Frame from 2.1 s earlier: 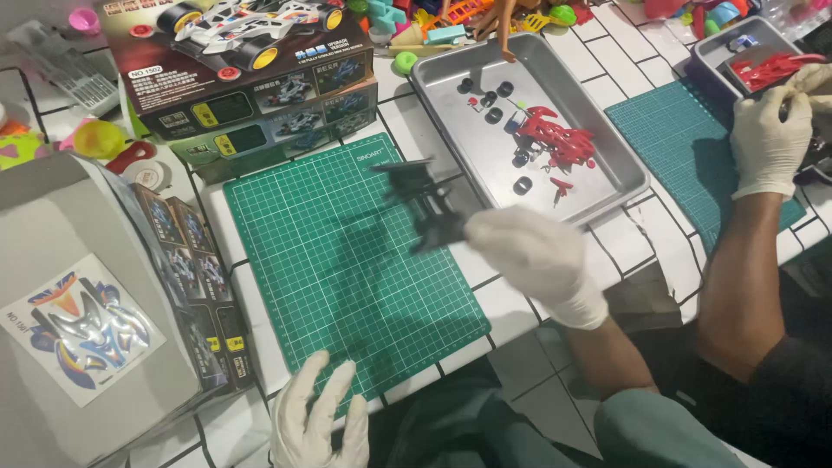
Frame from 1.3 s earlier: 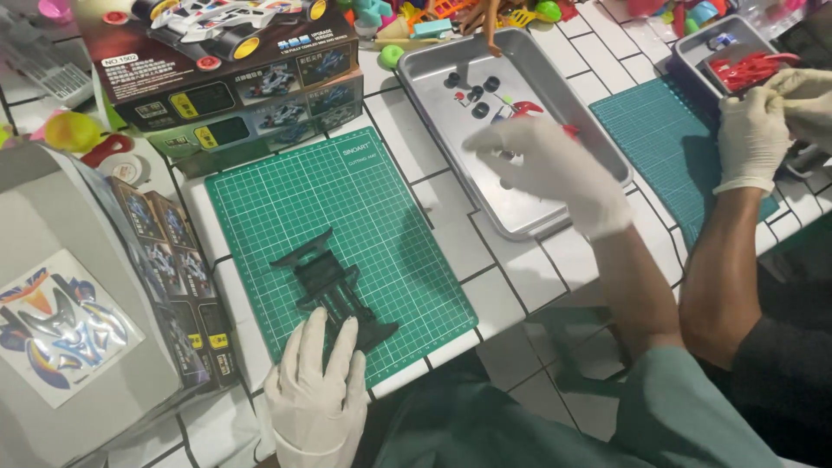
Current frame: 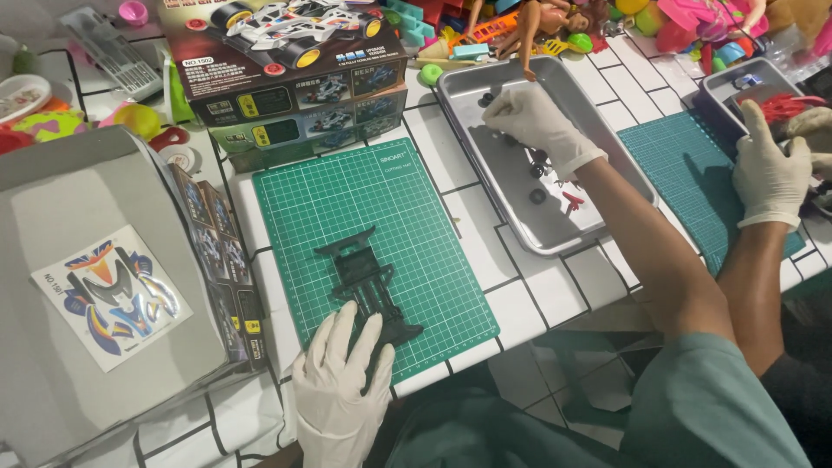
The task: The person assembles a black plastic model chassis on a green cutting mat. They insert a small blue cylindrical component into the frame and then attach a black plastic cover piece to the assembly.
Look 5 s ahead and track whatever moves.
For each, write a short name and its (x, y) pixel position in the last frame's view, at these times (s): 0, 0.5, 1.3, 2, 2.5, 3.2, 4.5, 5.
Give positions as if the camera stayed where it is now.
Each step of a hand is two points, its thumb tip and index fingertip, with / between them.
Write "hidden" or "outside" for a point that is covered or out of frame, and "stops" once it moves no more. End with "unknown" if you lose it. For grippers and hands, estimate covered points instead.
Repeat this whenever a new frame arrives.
right hand: (486, 122)/(486, 122) (506, 104)/(490, 99) (364, 260)/(354, 253) (361, 276)/(353, 271) (362, 268)/(346, 268) (373, 272)/(352, 258) (372, 281)/(356, 233) (367, 301)/(344, 251)

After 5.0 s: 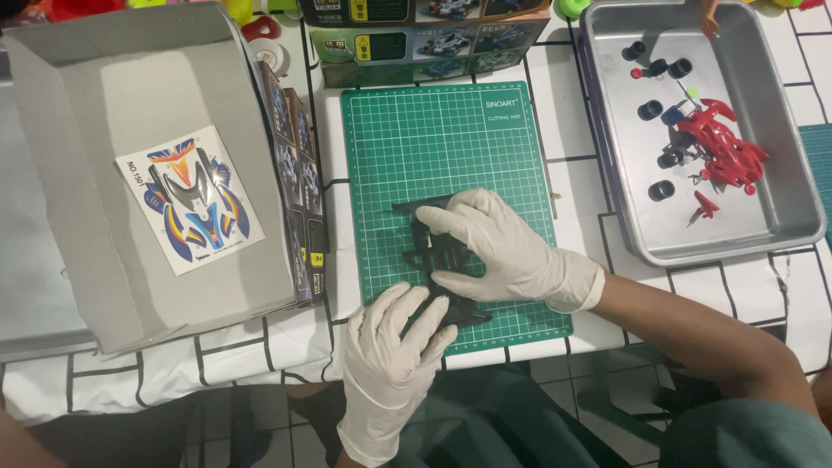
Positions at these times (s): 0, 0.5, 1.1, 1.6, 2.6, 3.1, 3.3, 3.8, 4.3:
small metal contact clip: hidden hidden hidden hidden (693, 137) (514, 187) (490, 198) (501, 191) (499, 201)
right hand: (431, 267)/(423, 212) (437, 254)/(418, 221) (539, 147)/(521, 131) (745, 151)/(755, 156) (693, 135)/(703, 126) (516, 188)/(517, 183) (501, 197)/(489, 202) (512, 190)/(500, 193) (510, 207)/(495, 197)

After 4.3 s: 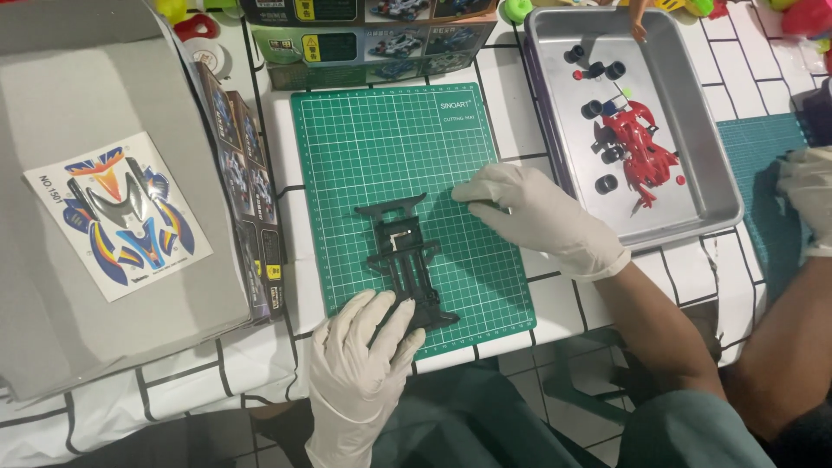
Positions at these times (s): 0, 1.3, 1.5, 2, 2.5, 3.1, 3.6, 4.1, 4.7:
small metal contact clip: (459, 200) (426, 223) (422, 233) (431, 230) (411, 234) (394, 243) (393, 245) (388, 250) (397, 250)
right hand: (470, 205)/(455, 196) (439, 229)/(419, 216) (429, 236)/(416, 230) (444, 231)/(421, 225) (417, 233)/(417, 238) (402, 243)/(403, 242) (398, 245)/(397, 241) (396, 253)/(392, 244) (404, 255)/(403, 244)

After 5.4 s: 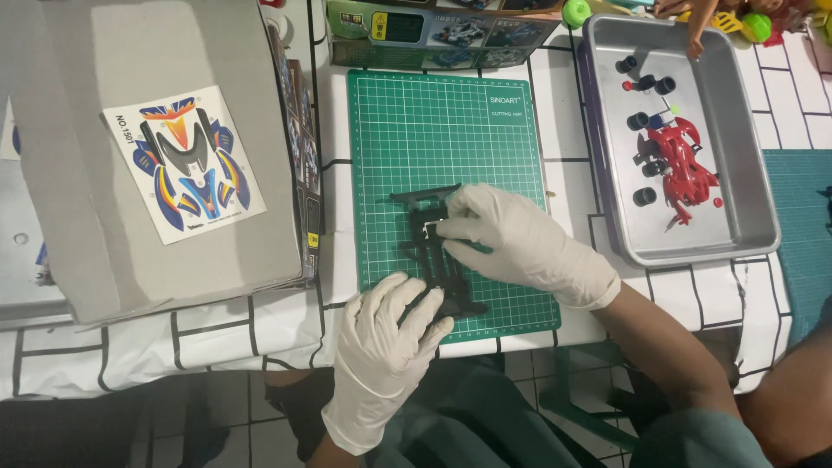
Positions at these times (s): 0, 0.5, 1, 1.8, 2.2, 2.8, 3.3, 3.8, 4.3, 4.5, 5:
small metal contact clip: (438, 234) (439, 235) (439, 233) (439, 230) hidden hidden hidden hidden (455, 230) stops
small motor with blue end cap: (659, 120) (659, 120) (659, 120) (659, 120) (659, 120) (659, 120) (659, 120) (659, 120) (659, 120) (659, 120) (669, 136)
right hand: (445, 237)/(445, 231) (445, 248)/(443, 232) (452, 226)/(435, 215) (458, 226)/(425, 208) (446, 239)/(421, 217) (451, 226)/(423, 219) (468, 211)/(437, 211) (469, 221)/(430, 216) (613, 153)/(595, 139) (697, 123)/(680, 106) (663, 126)/(652, 110)

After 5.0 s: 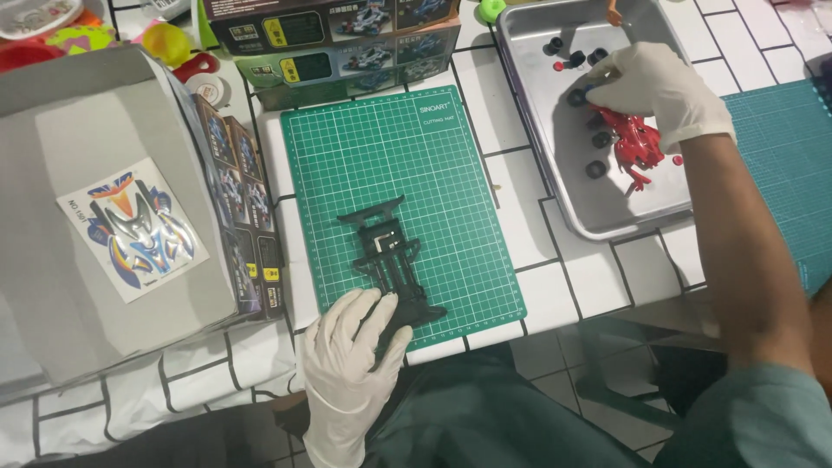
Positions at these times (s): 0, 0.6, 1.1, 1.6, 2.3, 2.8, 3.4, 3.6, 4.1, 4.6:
small motor with blue end cap: (604, 106) (618, 124) (616, 134) (612, 129) (620, 128) (621, 121) (622, 130) (620, 136) (640, 132) (649, 111)
left hand: (404, 322)/(393, 301) (410, 325)/(397, 300) (407, 322)/(397, 298) (408, 320)/(396, 299) (406, 324)/(394, 302) (401, 322)/(391, 302) (464, 330)/(459, 325) (608, 275)/(587, 261) (629, 140)/(613, 143) (596, 144)/(604, 141)
right hand: (598, 97)/(587, 84) (630, 135)/(616, 135) (627, 154)/(612, 136) (619, 150)/(607, 117) (617, 143)/(599, 121) (629, 136)/(611, 110) (623, 145)/(619, 110) (621, 150)/(614, 113) (617, 155)/(625, 110) (636, 130)/(656, 91)

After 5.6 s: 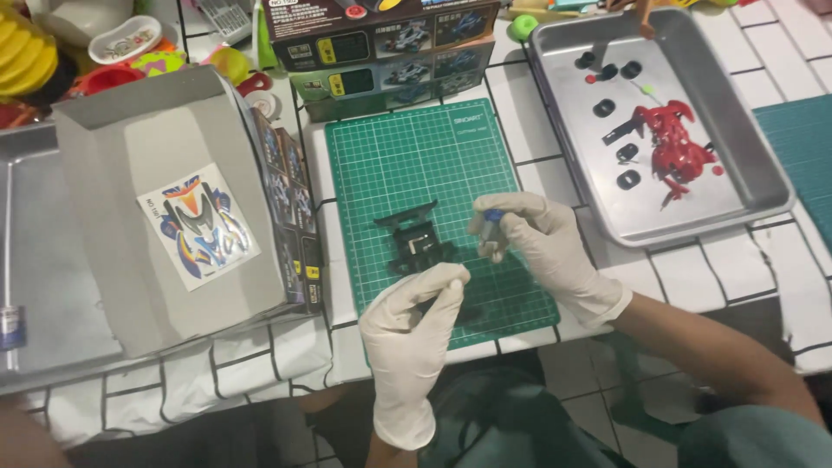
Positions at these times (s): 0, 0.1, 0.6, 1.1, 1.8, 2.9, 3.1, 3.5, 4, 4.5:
small motor with blue end cap: (491, 226) (472, 227) (454, 218) (470, 248) (462, 262) (467, 278) (471, 279) (472, 285) (470, 294) (466, 295)
tiny white pinion gear: (459, 281) (428, 297) (407, 292) (458, 291) (461, 289) hidden hidden hidden hidden hidden
left hand: (460, 284)/(458, 270) (432, 297)/(430, 285) (415, 293)/(407, 294) (462, 287)/(455, 281) (466, 281)/(445, 284) (472, 294)/(452, 275) (474, 294)/(458, 281) (469, 308)/(464, 307) (464, 330)/(460, 336) (464, 311)/(455, 300)
right hand: (503, 219)/(478, 210) (477, 218)/(461, 214) (457, 219)/(441, 192) (479, 250)/(464, 227) (469, 270)/(448, 240) (471, 284)/(455, 254) (477, 284)/(464, 254) (478, 289)/(459, 260) (476, 300)/(454, 279) (471, 303)/(448, 284)

